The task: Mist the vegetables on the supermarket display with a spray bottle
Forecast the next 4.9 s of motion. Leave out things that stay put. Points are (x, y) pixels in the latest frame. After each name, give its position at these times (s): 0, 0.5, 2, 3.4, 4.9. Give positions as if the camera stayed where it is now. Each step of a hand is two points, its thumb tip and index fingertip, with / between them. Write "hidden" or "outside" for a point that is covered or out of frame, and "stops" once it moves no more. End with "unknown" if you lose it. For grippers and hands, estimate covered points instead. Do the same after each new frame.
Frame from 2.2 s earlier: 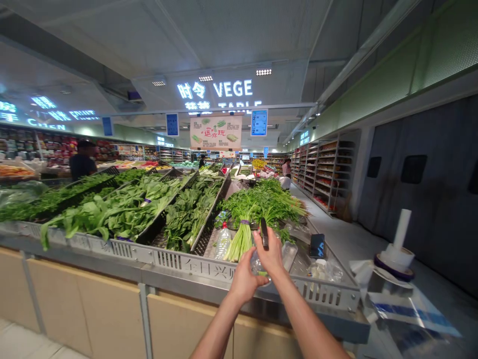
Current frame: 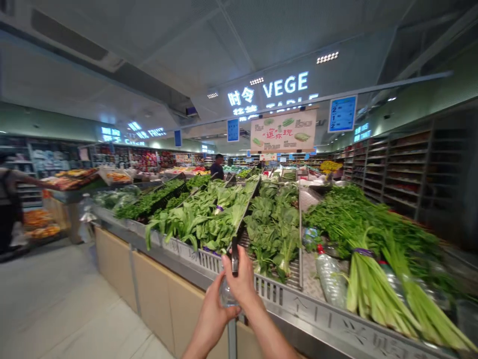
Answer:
clear spray bottle with black nozzle: (230, 285) (206, 285) (190, 259) (186, 231) (197, 222)
left hand: (234, 306)/(225, 271) (201, 310)/(205, 278) (187, 276)/(197, 252) (185, 249)/(192, 225) (194, 238)/(201, 221)
right hand: (225, 257)/(230, 248) (204, 260)/(207, 259) (189, 236)/(197, 235) (182, 214)/(193, 212) (196, 202)/(204, 208)

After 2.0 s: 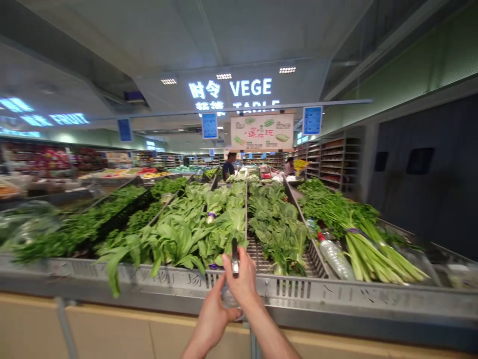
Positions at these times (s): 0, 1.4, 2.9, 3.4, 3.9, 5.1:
clear spray bottle with black nozzle: (231, 287) (214, 252) (223, 237) (222, 238) (222, 237) (210, 249)
left hand: (234, 311)/(229, 275) (218, 277)/(214, 242) (228, 258)/(223, 235) (228, 260)/(223, 234) (228, 257)/(221, 232) (216, 269)/(209, 243)
right hand: (225, 258)/(230, 253) (207, 231)/(215, 225) (219, 211)/(226, 218) (217, 215)/(224, 214) (218, 211)/(224, 216) (204, 223)/(211, 224)

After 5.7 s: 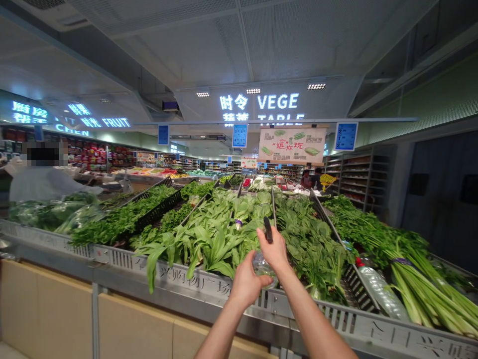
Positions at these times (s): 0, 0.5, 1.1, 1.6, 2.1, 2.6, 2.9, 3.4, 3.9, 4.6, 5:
clear spray bottle with black nozzle: (262, 258) (262, 258) (258, 309) (258, 319) (259, 309) (266, 308) (274, 323) (277, 321) (274, 307) (269, 276) (265, 269)
left hand: (270, 281)/(256, 251) (269, 282)/(256, 252) (264, 355)/(254, 301) outside/(250, 309) (266, 355)/(258, 300) (275, 353)/(267, 298) outside/(273, 311) outside/(277, 306) (281, 351)/(273, 294) (276, 309)/(268, 270) (273, 300)/(265, 266)
right hand: (259, 229)/(262, 234) (258, 236)/(262, 233) (253, 281)/(255, 281) (253, 288)/(254, 288) (254, 281)/(257, 273) (261, 283)/(266, 269) (270, 294)/(272, 286) (273, 293)/(277, 278) (269, 279)/(272, 272) (264, 256)/(269, 247) (263, 250)/(266, 249)

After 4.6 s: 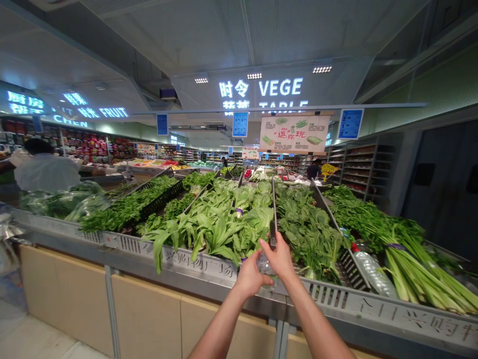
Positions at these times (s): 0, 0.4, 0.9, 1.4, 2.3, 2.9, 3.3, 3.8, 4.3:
clear spray bottle with black nozzle: (267, 257) (263, 252) (262, 249) (264, 243) (268, 236) (269, 233) (269, 223) (266, 231) (255, 245)
left hand: (273, 286)/(266, 253) (270, 279)/(264, 249) (269, 276)/(261, 245) (270, 268)/(264, 242) (273, 259)/(267, 231) (276, 256)/(267, 227) (276, 245)/(266, 220) (274, 254)/(265, 227) (263, 268)/(252, 241)
right hand: (262, 239)/(268, 232) (261, 234)/(264, 234) (260, 232)/(263, 228) (261, 226)/(264, 226) (265, 217)/(269, 215) (267, 214)/(270, 212) (267, 205)/(270, 209) (264, 213)/(268, 211) (251, 225)/(253, 228)

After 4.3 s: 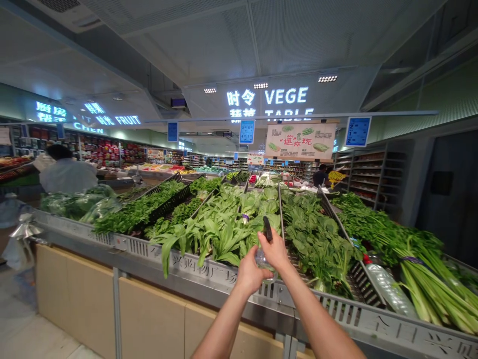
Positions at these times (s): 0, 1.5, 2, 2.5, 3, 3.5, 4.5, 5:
clear spray bottle with black nozzle: (264, 252) (269, 232) (275, 233) (274, 238) (271, 253) (263, 282) (268, 297) (271, 284)
left hand: (272, 277)/(260, 249) (276, 253)/(267, 227) (282, 254)/(273, 227) (281, 261)/(271, 233) (278, 278)/(269, 247) (268, 310)/(262, 272) (274, 333)/(269, 288) (274, 303)/(270, 271)
right hand: (260, 232)/(262, 235) (267, 213)/(270, 214) (274, 213)/(277, 217) (273, 219)/(276, 222) (270, 233)/(272, 235) (261, 261)/(264, 254) (267, 275)/(268, 272) (269, 261)/(274, 251)

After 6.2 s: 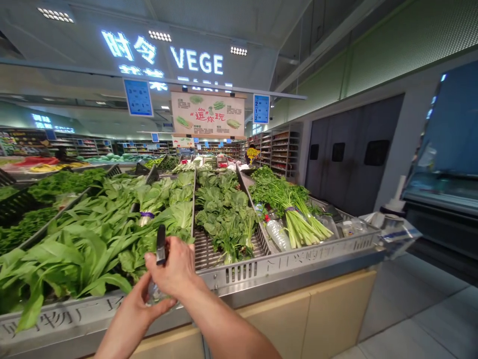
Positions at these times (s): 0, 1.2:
right hand: (149, 257)/(161, 246) (345, 209)/(343, 214)

